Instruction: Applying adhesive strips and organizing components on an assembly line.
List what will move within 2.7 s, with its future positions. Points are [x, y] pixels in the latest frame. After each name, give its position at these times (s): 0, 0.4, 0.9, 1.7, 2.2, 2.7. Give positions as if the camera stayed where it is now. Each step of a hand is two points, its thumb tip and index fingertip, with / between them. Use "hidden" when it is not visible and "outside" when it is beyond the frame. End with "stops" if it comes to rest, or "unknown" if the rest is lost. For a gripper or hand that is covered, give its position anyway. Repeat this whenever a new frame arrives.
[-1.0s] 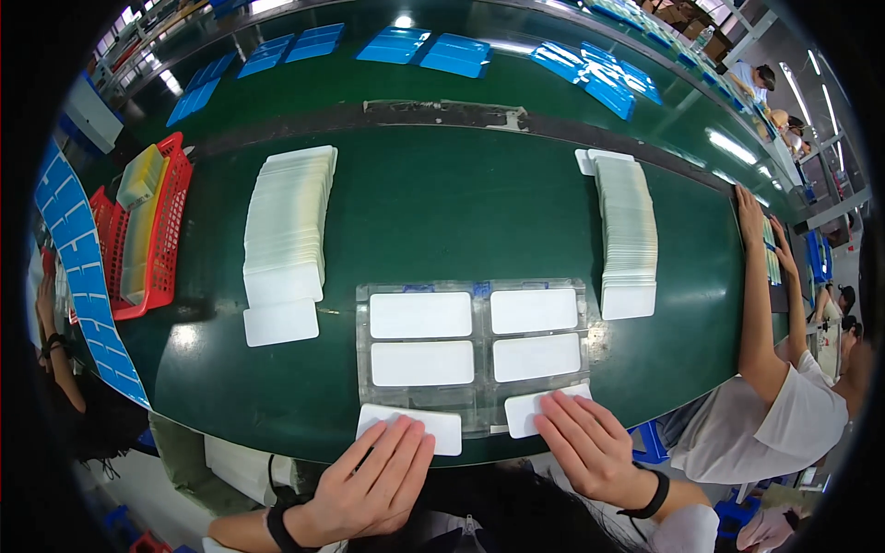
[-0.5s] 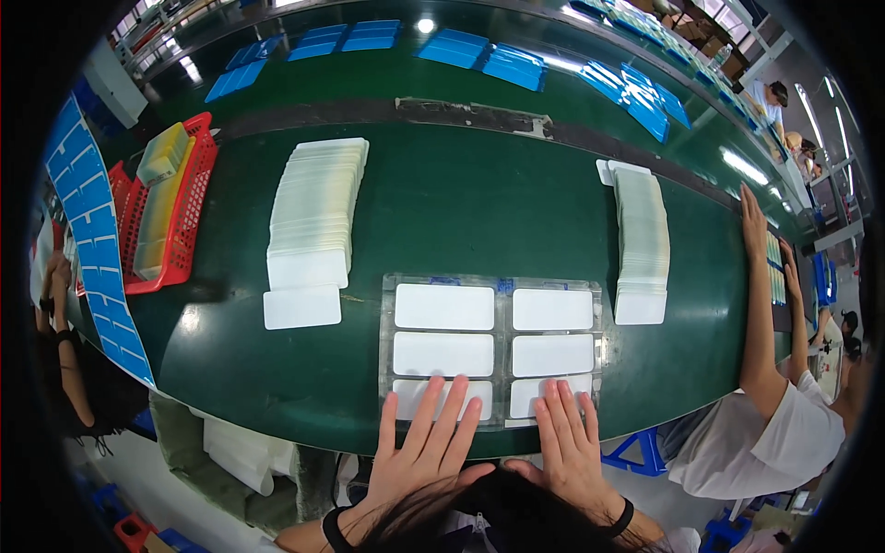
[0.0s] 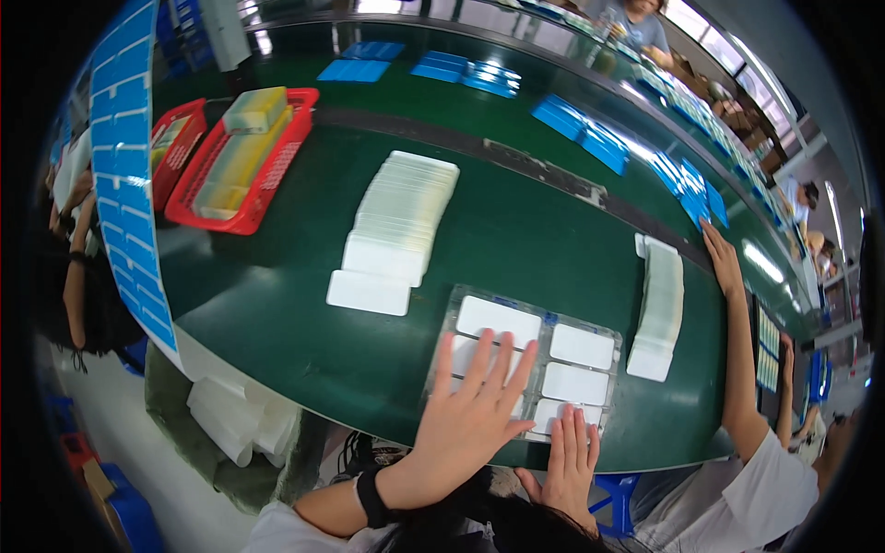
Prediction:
blue adhesive film sheet: [144, 293] [144, 293] [144, 293] [201, 343] [701, 454] [547, 430]
long white backing strip with blue adhesives: [127, 187] [127, 187] [179, 158] [112, 202] [126, 172] [126, 172]
left hand: [528, 425]/[524, 347] [198, 292]/[164, 262] [141, 318]/[146, 307] [161, 398]/[147, 387] [331, 417]/[328, 381] [485, 440]/[498, 412]
right hand: [513, 467]/[558, 422] [532, 452]/[571, 410] [561, 451]/[583, 411] [242, 410]/[250, 387] [703, 499]/[697, 485] [646, 426]/[659, 392]

